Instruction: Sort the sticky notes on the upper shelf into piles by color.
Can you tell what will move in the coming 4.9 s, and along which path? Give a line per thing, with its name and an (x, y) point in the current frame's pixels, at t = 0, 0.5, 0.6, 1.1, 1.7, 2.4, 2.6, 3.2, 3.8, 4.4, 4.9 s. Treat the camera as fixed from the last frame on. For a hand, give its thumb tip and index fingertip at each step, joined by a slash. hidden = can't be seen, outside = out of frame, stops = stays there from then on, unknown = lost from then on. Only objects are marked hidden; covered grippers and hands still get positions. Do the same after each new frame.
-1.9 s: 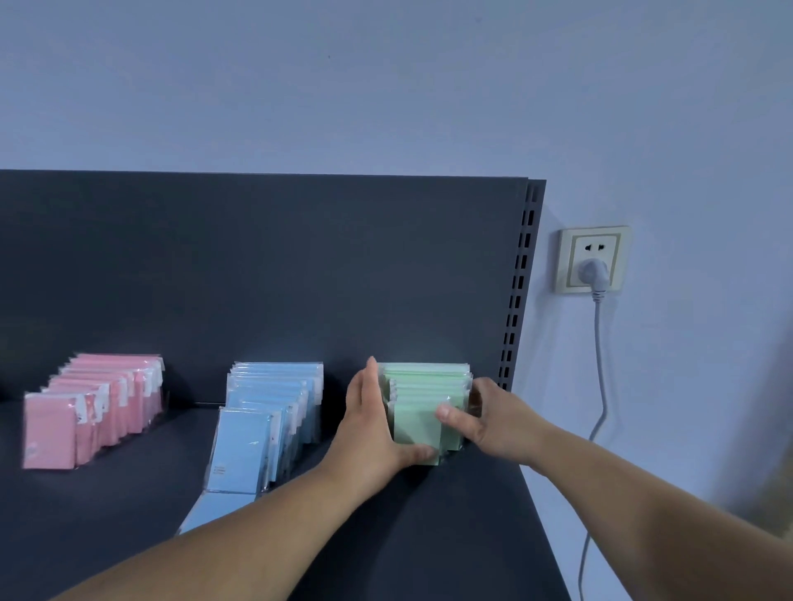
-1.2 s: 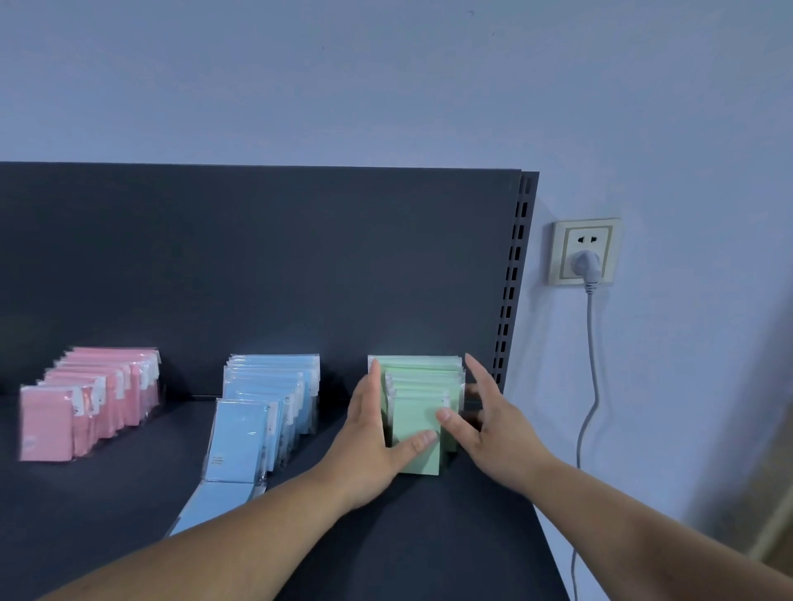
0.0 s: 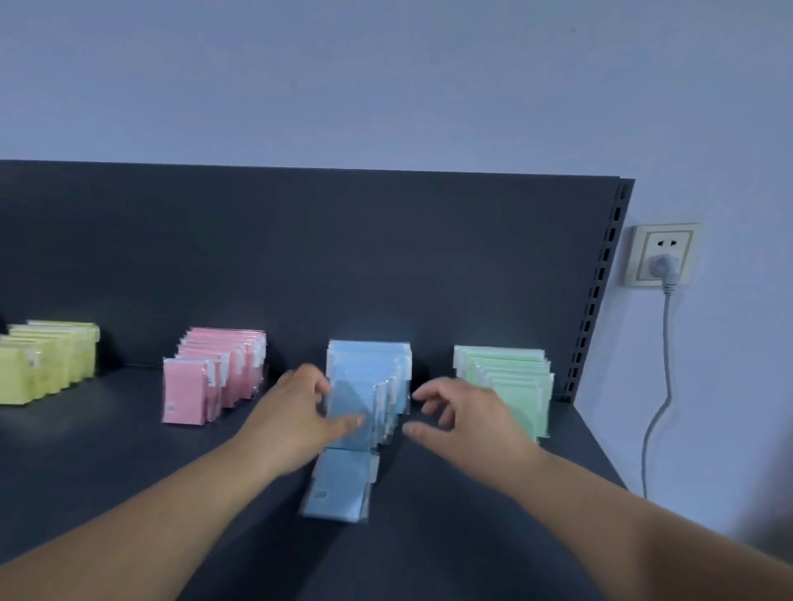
blue sticky note pack: (339, 485) (332, 479) (332, 453) (353, 411) (354, 409) (364, 406) (364, 406) (359, 404) (358, 401) (358, 410) (358, 410)
stack of blue sticky note packs: (367, 388) (367, 388) (367, 388) (365, 368) (364, 367) (368, 366) (369, 367) (362, 366) (363, 366) (364, 373) (364, 373)
left hand: (365, 417)/(332, 394) (333, 500)/(322, 453) (326, 470)/(317, 422) (343, 435)/(336, 400) (355, 427)/(319, 359) (351, 425)/(326, 362) (352, 430)/(331, 370) (349, 417)/(326, 355) (363, 417)/(325, 357) (353, 416)/(315, 351) (231, 393)/(212, 335)
right hand: (403, 426)/(411, 397) (338, 484)/(367, 449) (340, 453)/(366, 419) (361, 431)/(393, 378) (359, 427)/(394, 377) (365, 428)/(397, 375) (365, 431)/(400, 374) (350, 429)/(392, 356) (355, 423)/(396, 358) (349, 428)/(408, 360) (259, 399)/(286, 334)

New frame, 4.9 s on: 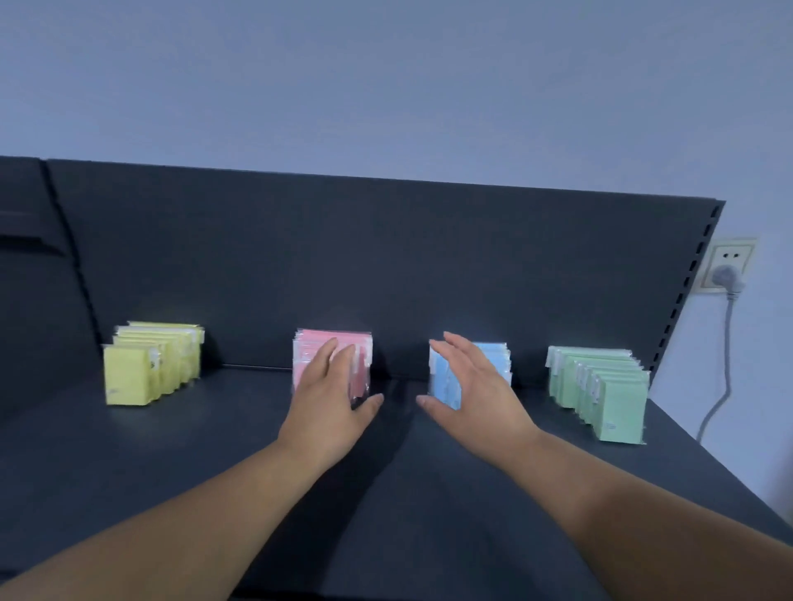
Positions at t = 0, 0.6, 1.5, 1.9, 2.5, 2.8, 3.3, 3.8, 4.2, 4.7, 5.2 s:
left hand: (381, 390)/(350, 337) (349, 406)/(302, 353) (335, 402)/(287, 345) (205, 376)/(185, 314) (128, 392)/(115, 325) (127, 385)/(118, 324) (131, 381)/(118, 321) (126, 368)/(113, 318) (114, 376)/(87, 310) (118, 387)/(120, 327) (118, 387)/(113, 325)
right hand: (418, 395)/(429, 335) (336, 426)/(363, 344) (328, 415)/(361, 339) (245, 368)/(283, 305) (129, 410)/(202, 331) (125, 405)/(191, 329) (136, 401)/(190, 329) (132, 396)/(193, 332) (135, 395)/(197, 324) (127, 388)/(163, 326) (121, 386)/(160, 318)

